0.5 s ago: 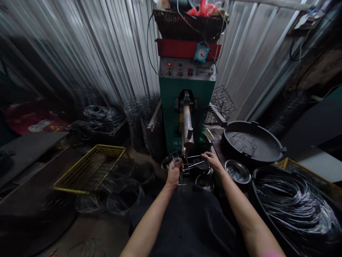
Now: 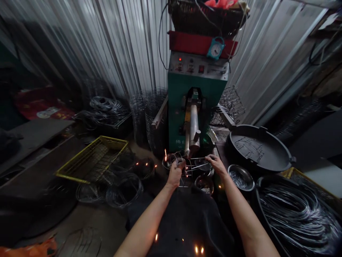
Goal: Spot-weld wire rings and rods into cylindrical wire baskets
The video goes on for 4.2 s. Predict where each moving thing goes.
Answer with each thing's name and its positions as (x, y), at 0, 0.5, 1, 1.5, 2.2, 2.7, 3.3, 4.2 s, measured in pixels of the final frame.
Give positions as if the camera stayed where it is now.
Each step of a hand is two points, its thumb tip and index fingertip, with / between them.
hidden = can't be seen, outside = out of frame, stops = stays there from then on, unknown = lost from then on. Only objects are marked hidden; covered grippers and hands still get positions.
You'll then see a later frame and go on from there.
cylindrical wire basket with handle: (184, 169) (178, 185) (172, 238) (178, 245) (178, 243) (177, 241) (180, 235) (189, 209)
left hand: (186, 161)/(185, 161) (177, 194)/(176, 191) (137, 252)/(142, 226) (172, 188)/(175, 176) (169, 186)/(172, 182) (168, 186)/(173, 180) (173, 180)/(178, 175) (182, 162)/(186, 160)
right hand: (205, 157)/(206, 161) (212, 167)/(206, 174) (172, 203)/(170, 205) (197, 184)/(193, 181) (187, 185)/(184, 184) (187, 185)/(182, 178) (190, 179)/(186, 174) (197, 163)/(191, 160)

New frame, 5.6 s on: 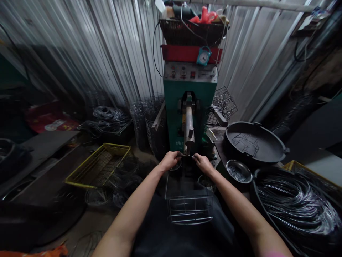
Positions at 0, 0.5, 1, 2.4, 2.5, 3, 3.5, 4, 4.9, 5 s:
cylindrical wire basket with handle: (189, 200) (189, 199) (188, 199) (180, 207) (180, 207) (178, 200) (176, 206) (177, 206) (177, 185) (177, 182)
short wire rod: hidden hidden hidden hidden hidden (203, 191) (191, 186) (189, 183) (190, 167) (190, 165)
left hand: (181, 157)/(184, 156) (181, 157)/(183, 156) (173, 159)/(173, 156) (176, 233)/(171, 229) (177, 239)/(175, 233) (181, 220)/(176, 217) (179, 228)/(176, 226) (176, 222)/(176, 215) (178, 197)/(178, 193) (178, 195)/(178, 191)
right hand: (193, 157)/(192, 160) (198, 158)/(198, 164) (197, 158)/(197, 164) (239, 173)/(237, 170) (238, 173)/(237, 170) (204, 191)/(204, 193) (192, 187)/(193, 192) (191, 183)/(191, 188) (191, 166)/(191, 169) (192, 165)/(191, 168)

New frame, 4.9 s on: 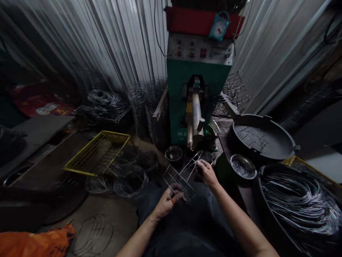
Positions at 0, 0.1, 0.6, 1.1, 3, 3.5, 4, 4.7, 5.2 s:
cylindrical wire basket with handle: (181, 181) (181, 178) (181, 173) (181, 173) (172, 201) (177, 195) (172, 206) (175, 191) (182, 188)
short wire rod: (195, 162) (195, 160) (195, 154) (195, 152) hidden hidden hidden hidden hidden
left hand: (182, 194)/(182, 189) (182, 192)/(182, 187) (183, 185)/(182, 181) (184, 181)/(184, 177) (171, 213)/(169, 205) (170, 209)/(168, 205) (155, 212)/(158, 209) (167, 202)/(164, 195) (174, 194)/(171, 189)
right hand: (197, 162)/(196, 165) (198, 160)/(197, 163) (197, 155)/(196, 158) (197, 151)/(195, 154) (211, 166)/(208, 156) (241, 171)/(239, 171) (240, 170)/(240, 170) (220, 189)/(218, 188) (211, 193)/(211, 193)

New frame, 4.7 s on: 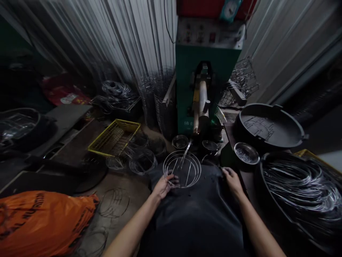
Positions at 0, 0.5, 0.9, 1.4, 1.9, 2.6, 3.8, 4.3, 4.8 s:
cylindrical wire basket with handle: (182, 168) (188, 167) (188, 167) (188, 167) (184, 169) (185, 171) (186, 153) (187, 153) (184, 151)
short wire rod: hidden hidden hidden hidden (196, 164) (198, 156) (200, 137) (200, 135) hidden
left hand: (174, 176)/(172, 171) (181, 171)/(178, 168) (180, 171)/(177, 168) (181, 171)/(178, 168) (175, 167)/(175, 173) (178, 170)/(175, 167) (182, 148)/(179, 150) (183, 145)/(180, 147) (181, 144)/(178, 146)
right hand: (223, 169)/(221, 170) (214, 172)/(214, 174) (214, 172)/(214, 173) (215, 171)/(215, 174) (198, 165)/(197, 166) (200, 155)/(201, 161) (202, 137)/(201, 142) (202, 134)/(201, 138) (197, 155)/(195, 155)

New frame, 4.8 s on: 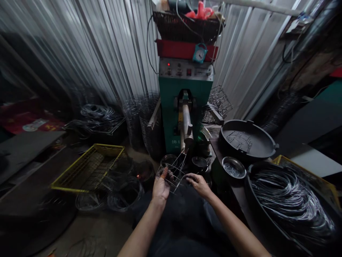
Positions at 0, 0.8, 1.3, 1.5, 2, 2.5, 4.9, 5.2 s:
cylindrical wire basket with handle: (172, 175) (181, 194) (180, 218) (177, 218) (182, 210) (182, 210) (183, 200) (180, 204)
left hand: (168, 168)/(165, 170) (188, 208)/(182, 196) (153, 225)/(167, 228) (154, 208)/(165, 217) (171, 194)/(171, 200) (171, 195)/(171, 200) (171, 207)/(160, 191) (171, 217)/(157, 200)
right hand: (186, 178)/(183, 177) (198, 195)/(195, 193) (202, 220)/(194, 217) (201, 235)/(192, 231) (200, 229)/(193, 227) (199, 229)/(194, 226) unknown

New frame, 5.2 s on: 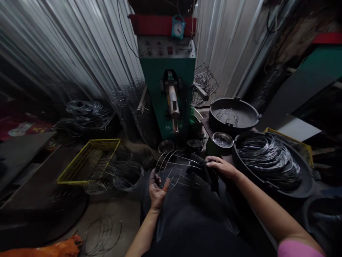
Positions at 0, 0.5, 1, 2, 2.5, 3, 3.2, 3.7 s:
cylindrical wire basket with handle: (175, 170) (172, 177) (158, 171) (167, 198) (167, 198) (170, 188) (171, 184) (170, 192)
dark cloth: (206, 170) (203, 173) (193, 172) (188, 164) (192, 166) (199, 149) (206, 146) (199, 168)
left hand: (169, 179)/(155, 169) (173, 201)/(154, 182) (138, 190)/(130, 167) (159, 188)/(152, 196) (159, 188)/(153, 196) (153, 176)/(150, 185) (158, 177)/(153, 186) (157, 194)/(150, 185)
right hand: (207, 164)/(207, 165) (202, 168)/(197, 164) (190, 165)/(185, 161) (187, 175)/(193, 176) (191, 178)/(196, 180) (208, 145)/(205, 145) (216, 143)/(213, 143) (200, 166)/(200, 166)

